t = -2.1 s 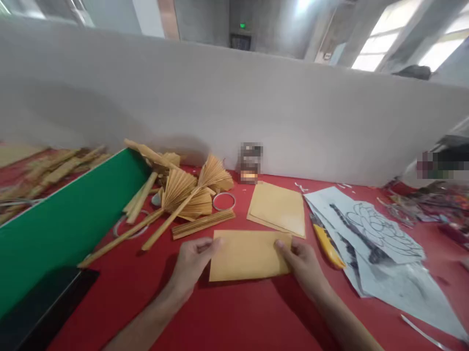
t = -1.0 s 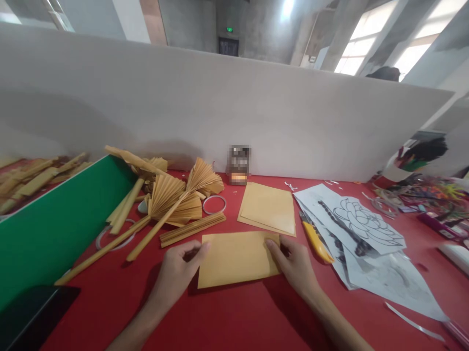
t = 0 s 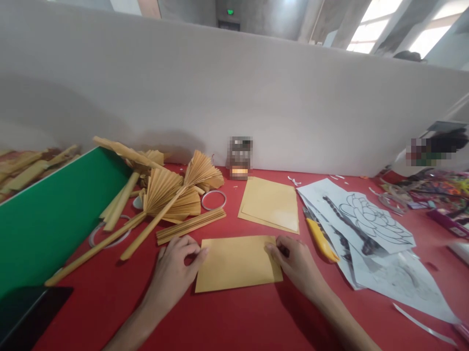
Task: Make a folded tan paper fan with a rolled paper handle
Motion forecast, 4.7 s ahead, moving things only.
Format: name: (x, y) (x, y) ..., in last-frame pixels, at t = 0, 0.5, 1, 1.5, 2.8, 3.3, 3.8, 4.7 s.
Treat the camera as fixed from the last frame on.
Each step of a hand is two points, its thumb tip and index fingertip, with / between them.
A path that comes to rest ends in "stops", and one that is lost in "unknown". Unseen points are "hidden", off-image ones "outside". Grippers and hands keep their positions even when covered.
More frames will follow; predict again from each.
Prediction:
left hand: (209, 248)/(199, 263) (208, 249)/(200, 262) (212, 256)/(230, 250) (213, 269)/(235, 265) (208, 254)/(229, 252) (214, 259)/(229, 255) (206, 254)/(228, 252) (204, 264)/(227, 262)
right hand: (270, 243)/(284, 258) (268, 243)/(279, 256) (271, 244)/(267, 238) (257, 262)/(242, 260) outside/(193, 311) outside/(181, 317) (209, 340)/(196, 310) (226, 293)/(218, 281)

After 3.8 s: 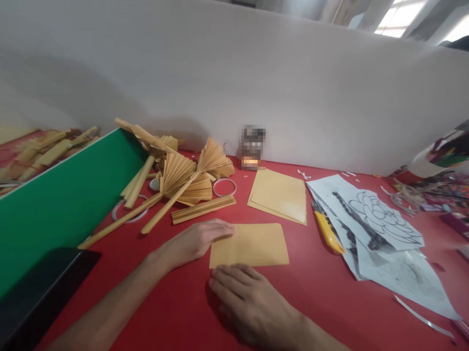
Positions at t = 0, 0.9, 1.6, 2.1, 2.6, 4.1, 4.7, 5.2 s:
folded tan paper sheet: (248, 245) (249, 244) (249, 243) (250, 243) (249, 243) (251, 236) (254, 233) (250, 232)
left hand: (218, 235)/(238, 235) (215, 243)/(236, 243) (222, 259)/(235, 243) (224, 268)/(234, 243) (223, 267)/(235, 244) (230, 263)/(237, 247) (223, 226)/(225, 219) (215, 232)/(230, 227)
right hand: (221, 306)/(209, 280) (236, 270)/(228, 259) (283, 279)/(270, 262) (244, 307)/(238, 270) (291, 274)/(279, 257) (239, 277)/(241, 247) (254, 219)/(265, 227) (250, 253)/(240, 232)

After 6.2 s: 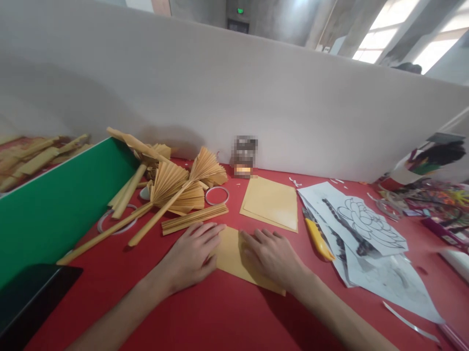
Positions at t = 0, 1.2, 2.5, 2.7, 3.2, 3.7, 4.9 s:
folded tan paper sheet: (239, 255) (244, 244) (230, 255) (234, 255) (240, 250) (248, 249) (235, 274)
left hand: (212, 253)/(222, 248) (215, 236)/(220, 236) (224, 274)/(223, 267) (223, 273)/(223, 268) (225, 273)/(232, 260) (219, 254)/(230, 253) (227, 246)/(218, 262)
right hand: (249, 249)/(242, 233) (271, 243)/(266, 247) (235, 157)/(256, 152) (231, 157)/(259, 151) (254, 228)/(256, 207) (249, 264)/(237, 256) (248, 247)/(246, 251)

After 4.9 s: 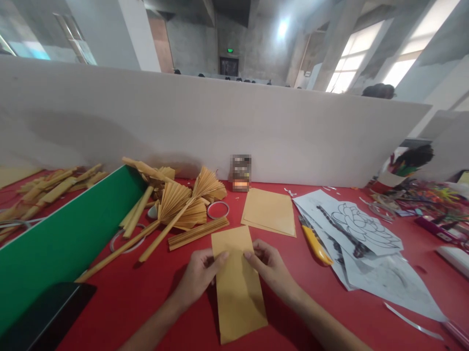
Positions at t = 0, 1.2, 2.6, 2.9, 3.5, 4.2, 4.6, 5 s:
folded tan paper sheet: (237, 280) (237, 274) (238, 261) (237, 272) (236, 265) (239, 268) stops
left hand: (229, 254)/(222, 271) (231, 259)/(224, 271) (212, 254)/(229, 242) (223, 284)/(237, 256) (218, 262)/(240, 250) (226, 279)/(240, 262) (227, 280)/(239, 272) (226, 280)/(238, 272)
right hand: (247, 252)/(247, 257) (253, 241)/(255, 249) (262, 261)/(249, 252) (258, 275)/(245, 265) (249, 262)/(247, 245) (253, 273)/(243, 262) (253, 280)/(247, 274) (257, 279)/(250, 277)

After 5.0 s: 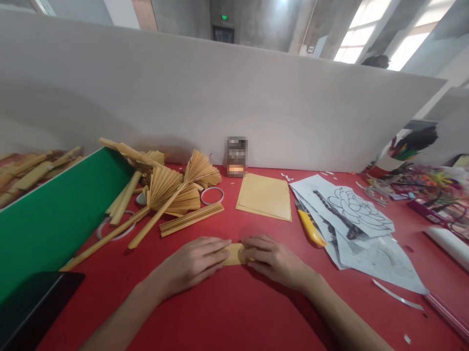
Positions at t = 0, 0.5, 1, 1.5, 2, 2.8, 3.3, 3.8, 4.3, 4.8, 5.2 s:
folded tan paper sheet: (233, 253) (234, 254) (230, 254) (233, 254) (237, 253) (233, 254) (231, 256) (221, 258) (228, 256) (226, 258) (231, 256)
left hand: (219, 264)/(232, 256) (219, 265)/(233, 257) (201, 265)/(223, 255) (211, 262)/(237, 254) (209, 259)/(235, 253) (215, 264)/(232, 258) (216, 265)/(231, 259) (209, 266)/(226, 260) (195, 269)/(212, 258) (203, 260)/(207, 260) (215, 250)/(217, 256)
right hand: (250, 262)/(244, 261) (250, 263)/(243, 262) (251, 263)/(244, 262) (253, 261)/(244, 262) (270, 240)/(256, 238) (243, 262)/(236, 250) (241, 264)/(238, 258) (229, 263)/(230, 256) (256, 262)/(251, 251) (251, 256)/(250, 247) (253, 248)/(250, 249)

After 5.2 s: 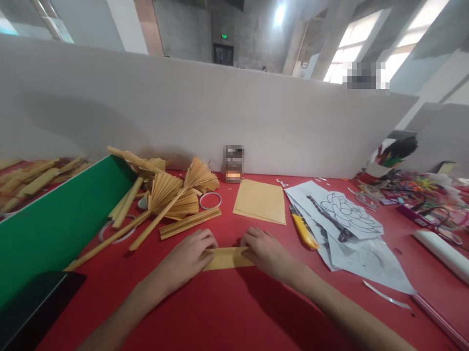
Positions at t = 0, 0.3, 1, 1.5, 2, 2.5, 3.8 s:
left hand: (212, 251)/(214, 257) (212, 253)/(216, 260) (203, 266)/(221, 260) (204, 265)/(221, 262) (201, 266)/(221, 263) (199, 267)/(222, 264) (197, 271)/(217, 262)
right hand: (248, 250)/(245, 250) (253, 253)/(252, 257) (260, 265)/(251, 257) (263, 267)/(251, 259) (265, 269)/(252, 263) (266, 271)/(253, 262) (231, 273)/(223, 263)

